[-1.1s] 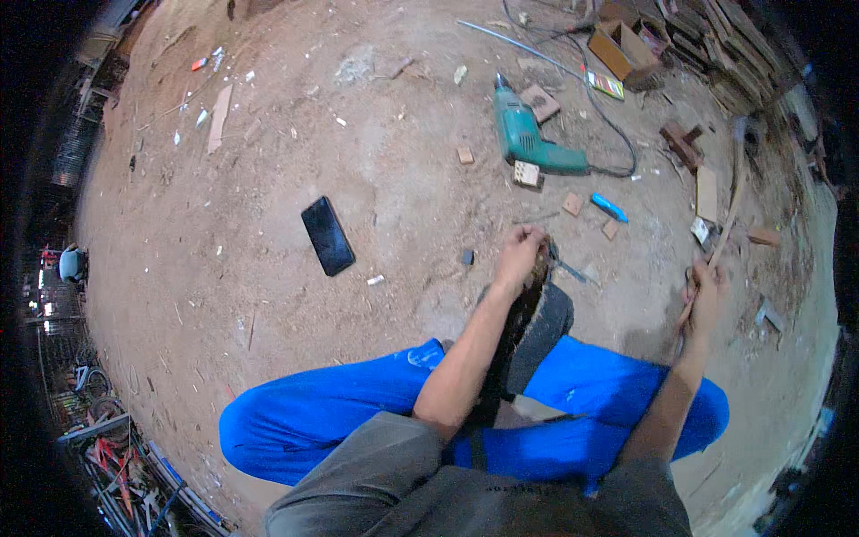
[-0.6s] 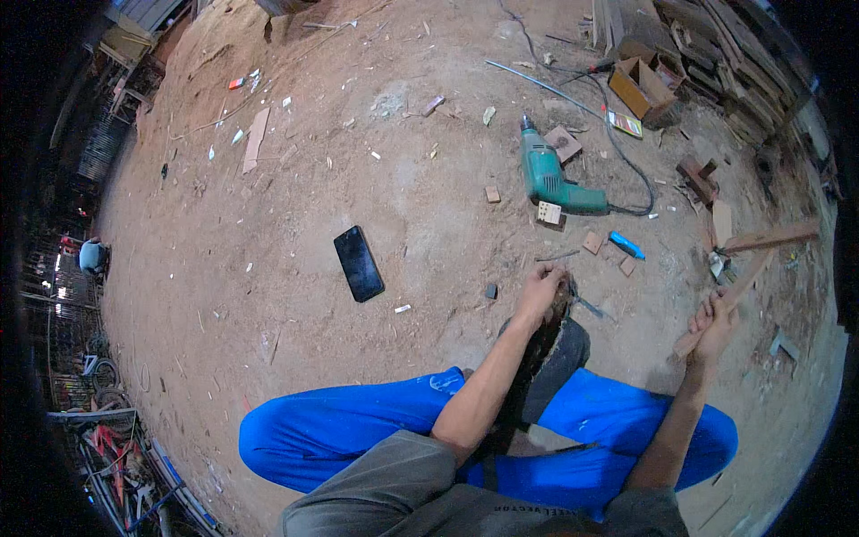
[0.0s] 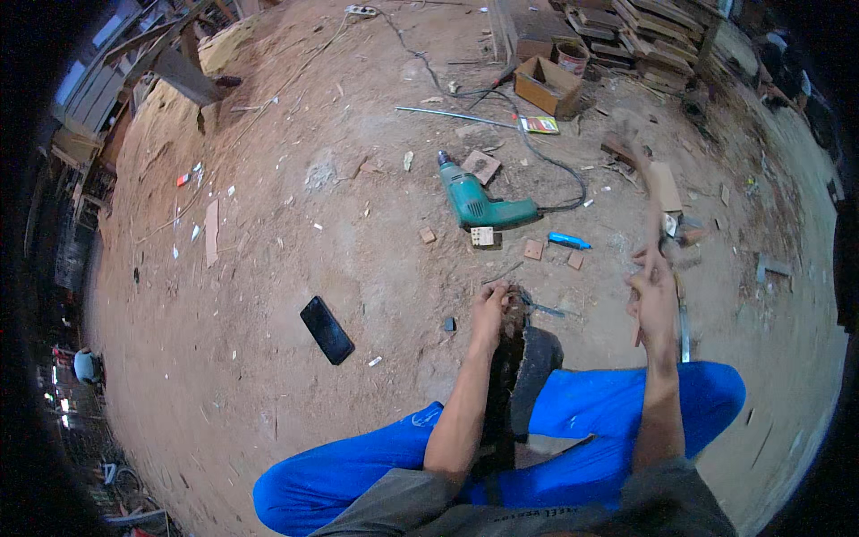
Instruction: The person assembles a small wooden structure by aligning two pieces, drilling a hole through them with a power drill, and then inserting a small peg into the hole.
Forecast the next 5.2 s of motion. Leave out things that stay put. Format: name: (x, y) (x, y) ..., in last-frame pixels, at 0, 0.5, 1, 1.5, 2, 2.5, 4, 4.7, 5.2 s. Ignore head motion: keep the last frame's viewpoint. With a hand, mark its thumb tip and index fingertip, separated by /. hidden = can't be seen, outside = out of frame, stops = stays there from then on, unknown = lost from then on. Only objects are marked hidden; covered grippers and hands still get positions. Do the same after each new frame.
T-shaped wooden structure: (654, 201) (622, 198) (610, 189) (585, 216) (543, 251) (585, 287) (581, 305) (601, 311) (605, 287)
left hand: (505, 284)/(511, 285) (439, 275)/(461, 260) (431, 275)/(455, 258) (430, 271)/(454, 253) (431, 265)/(441, 254) (460, 291)/(477, 248) (489, 255)/(485, 239) (549, 314)/(534, 252) (550, 290)/(552, 261)
right hand: (640, 271)/(643, 257) (610, 281)/(601, 270) (626, 279)/(605, 270) (603, 314)/(582, 305) (578, 337)/(574, 325) (533, 333)/(561, 275) (516, 312)/(532, 287) (546, 308)/(555, 293) (631, 265)/(618, 249)

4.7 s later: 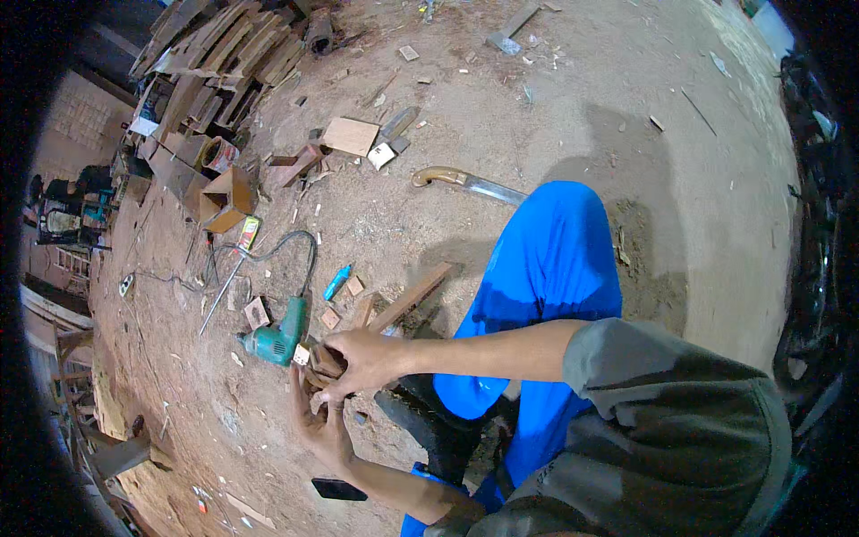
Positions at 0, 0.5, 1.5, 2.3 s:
T-shaped wooden structure: (377, 324) (346, 321) (346, 389) (399, 401)
left hand: (340, 388)/(292, 367) (331, 365)/(308, 353) (308, 353)/(298, 349) (331, 367)/(324, 354)
right hand: (325, 397)/(333, 365) (323, 301)/(317, 291) (332, 353)/(317, 328) (336, 347)/(339, 345)

